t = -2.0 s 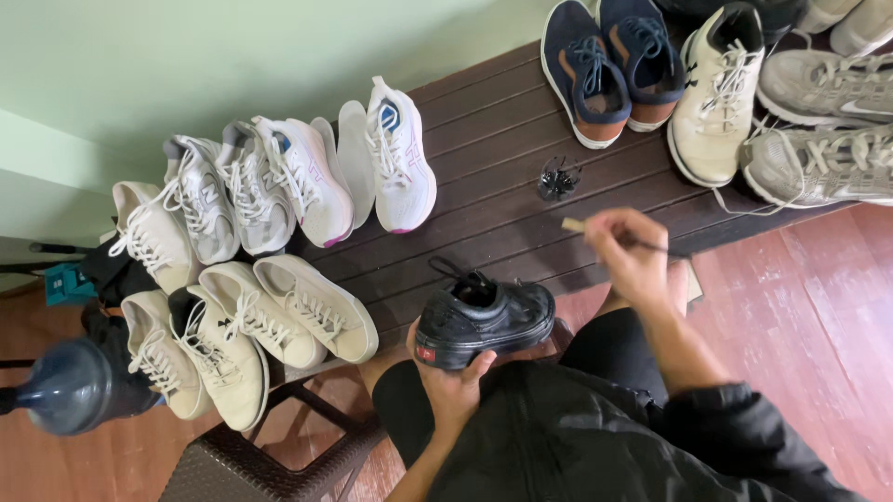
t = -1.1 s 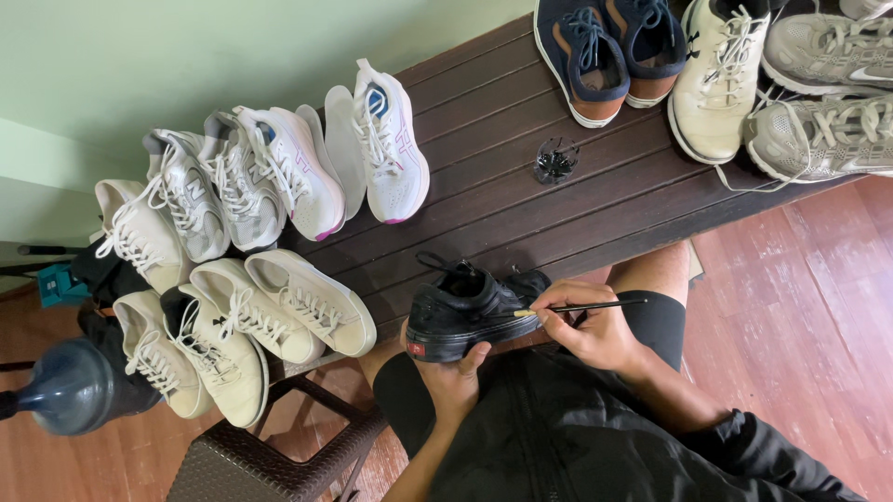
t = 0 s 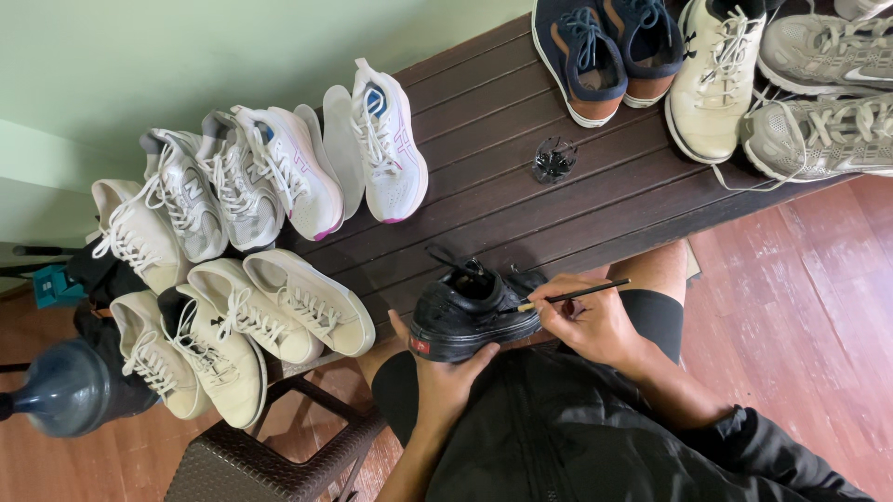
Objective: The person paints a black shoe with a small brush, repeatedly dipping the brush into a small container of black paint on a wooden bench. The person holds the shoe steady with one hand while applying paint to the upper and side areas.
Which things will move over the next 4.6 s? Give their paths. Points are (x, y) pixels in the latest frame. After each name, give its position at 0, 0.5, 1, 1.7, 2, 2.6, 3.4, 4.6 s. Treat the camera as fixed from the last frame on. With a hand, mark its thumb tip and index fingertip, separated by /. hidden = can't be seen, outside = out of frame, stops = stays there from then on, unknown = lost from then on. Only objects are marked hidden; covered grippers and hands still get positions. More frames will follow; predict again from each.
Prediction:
thin black paintbrush: (565, 296) (564, 305) (571, 317) (569, 319) (570, 316) (573, 314) (569, 310) (573, 147)
left hand: (493, 347)/(442, 300) (492, 329)/(440, 301) (492, 331)/(417, 301) (493, 330)/(421, 299) (493, 331)/(420, 299) stops
right hand: (544, 301)/(532, 301) (533, 308)/(523, 304) (536, 317)/(525, 307) (535, 316)/(523, 312) (536, 312)/(524, 309) (541, 309)/(528, 311) (537, 305)/(524, 311) (565, 147)/(563, 155)

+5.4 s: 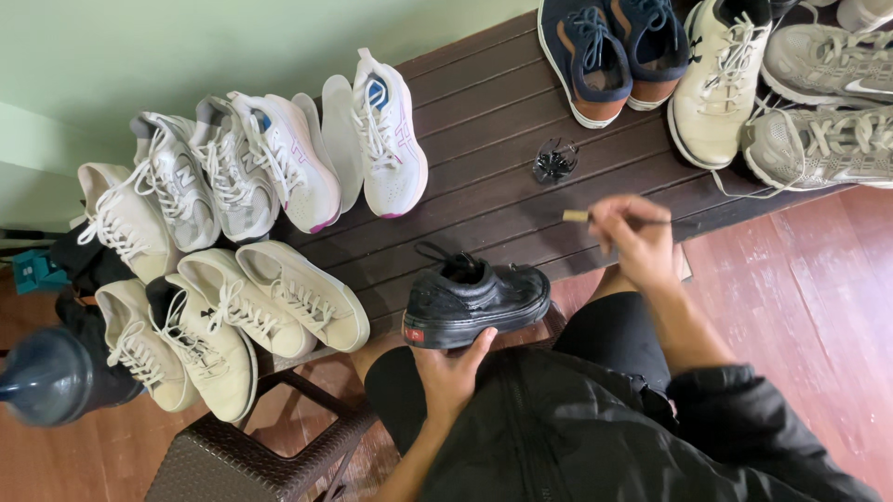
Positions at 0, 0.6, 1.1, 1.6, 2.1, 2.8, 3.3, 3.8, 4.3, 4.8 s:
black sneaker with red heel tag: (474, 303) (473, 302) (477, 302) (476, 304) (475, 304) (475, 304) (474, 302) (478, 304) (486, 306) (450, 354)
thin black paintbrush: (624, 220) (584, 298) (589, 307) (589, 308) (592, 305) (588, 305) (581, 300) (585, 296) (612, 303) (579, 334)
left hand: (490, 327)/(445, 297) (491, 325)/(450, 299) (493, 328)/(452, 298) (503, 332)/(438, 300) (505, 332)/(436, 299) (501, 335)/(440, 301) (492, 330)/(429, 296) (497, 330)/(412, 301) (517, 333)/(438, 303) (505, 366)/(460, 350)
right hand: (598, 210)/(596, 217) (554, 294)/(545, 299) (559, 299)/(550, 308) (554, 303)/(549, 309) (556, 300)/(551, 307) (554, 299)/(546, 304) (548, 295)/(541, 298) (559, 288)/(551, 289) (580, 291)/(569, 291) (551, 325)/(538, 328)

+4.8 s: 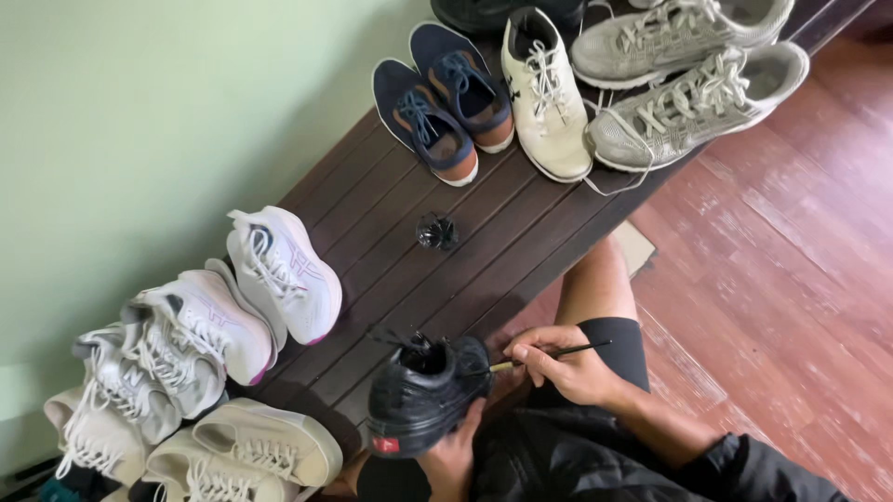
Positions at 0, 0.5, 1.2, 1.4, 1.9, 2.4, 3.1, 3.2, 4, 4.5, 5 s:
black sneaker with red heel tag: (428, 395) (447, 377) (438, 357) (448, 352) (457, 356) (457, 360) (462, 361) (464, 360) (466, 362) (458, 360) (457, 361)
thin black paintbrush: (544, 356) (539, 347) (529, 189) (525, 188) (574, 222) (547, 333) (554, 331) (554, 336) (557, 338) (546, 324) (544, 332)
left hand: (484, 402)/(438, 389) (499, 380)/(455, 361) (473, 365)/(440, 354) (484, 369)/(455, 351) (492, 373)/(465, 357) (495, 373)/(460, 355) (503, 375)/(477, 353) (504, 375)/(474, 350) (513, 383)/(479, 352) (496, 373)/(454, 351) (496, 374)/(452, 352)
right hand: (517, 349)/(507, 355) (513, 346)/(518, 359) (521, 193)/(518, 198) (519, 192)/(517, 196) (558, 214)/(554, 212) (526, 332)/(517, 335) (529, 326)/(522, 330) (528, 334)/(520, 338) (529, 334)/(522, 338) (524, 320)/(516, 323) (521, 327)/(513, 331)

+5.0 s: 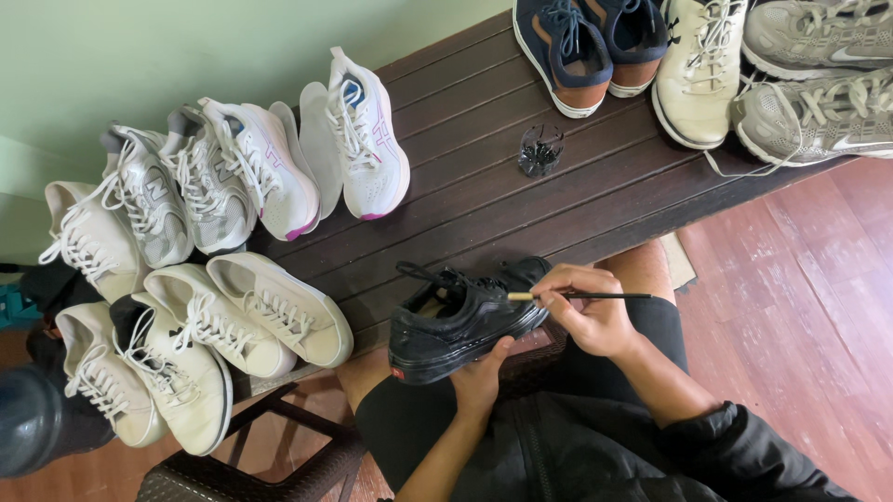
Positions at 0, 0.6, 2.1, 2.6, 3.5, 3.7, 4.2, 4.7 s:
thin black paintbrush: (571, 296) (568, 293) (594, 316) (587, 319) (584, 302) (586, 307) (568, 303) (575, 291)
left hand: (508, 338)/(460, 312) (503, 336)/(462, 311) (533, 347)/(492, 316) (537, 346)/(494, 316) (526, 346)/(479, 315) (516, 342)/(470, 315) (516, 339)/(461, 313) (512, 341)/(461, 312)
right hand: (544, 289)/(533, 294) (541, 287)/(532, 290) (553, 313)/(544, 322) (546, 316)/(538, 327) (551, 299)/(542, 305) (549, 304)/(537, 311) (542, 298)/(529, 301) (544, 292)/(535, 294)

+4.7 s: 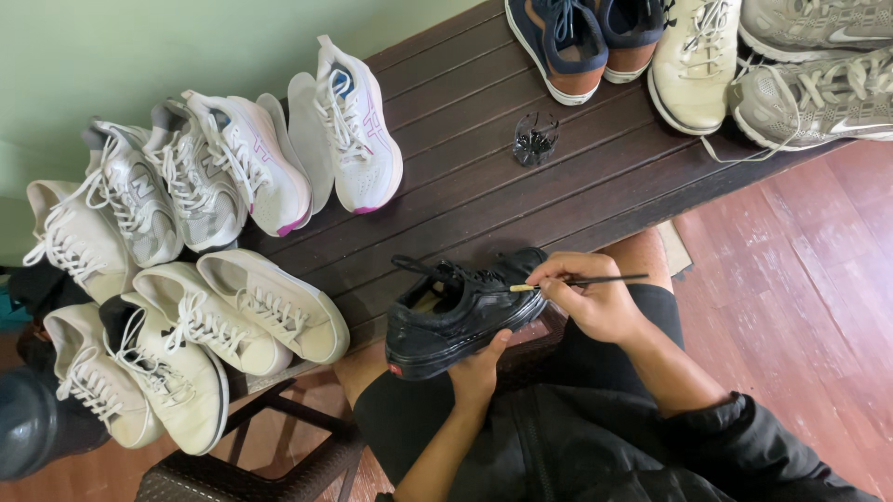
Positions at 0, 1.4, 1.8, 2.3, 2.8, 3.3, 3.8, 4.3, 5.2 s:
thin black paintbrush: (571, 282) (603, 186) (580, 275) (560, 280) stops
left hand: (508, 333)/(457, 305) (503, 333)/(450, 309) (496, 332)/(432, 313) (498, 331)/(433, 310) (496, 331)/(434, 309) (490, 331)/(447, 308) stops
right hand: (540, 283)/(531, 286) (590, 176)/(583, 174) (559, 275)/(551, 274) (535, 281)/(529, 281) (540, 281)/(534, 283) stops

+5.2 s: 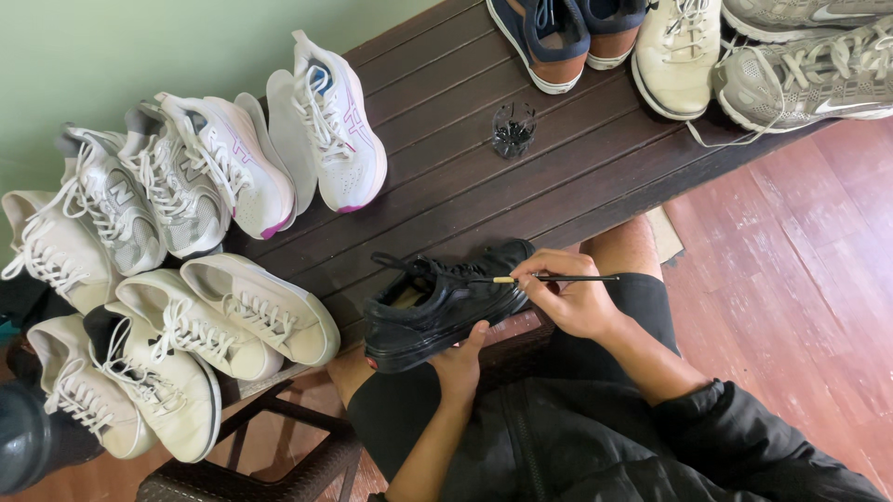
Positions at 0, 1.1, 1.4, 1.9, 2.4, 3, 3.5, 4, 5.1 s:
thin black paintbrush: (548, 279) (540, 277) (541, 276) (553, 277) (556, 274) (564, 138) (522, 113) (555, 115) (556, 261)
left hand: (484, 325)/(436, 308) (490, 323)/(435, 308) (492, 325)/(432, 307) (487, 325)/(430, 306) (489, 326)/(427, 307) (488, 322)/(442, 308) (496, 317)/(462, 308) (491, 325)/(445, 306) (486, 322)/(420, 310)
right hand: (519, 276)/(515, 283) (514, 275)/(503, 278) (516, 274)/(508, 279) (524, 276)/(517, 278) (534, 279)/(527, 280) (551, 137)/(549, 138) (509, 124)/(511, 125) (551, 114)/(546, 117) (531, 263)/(525, 265)

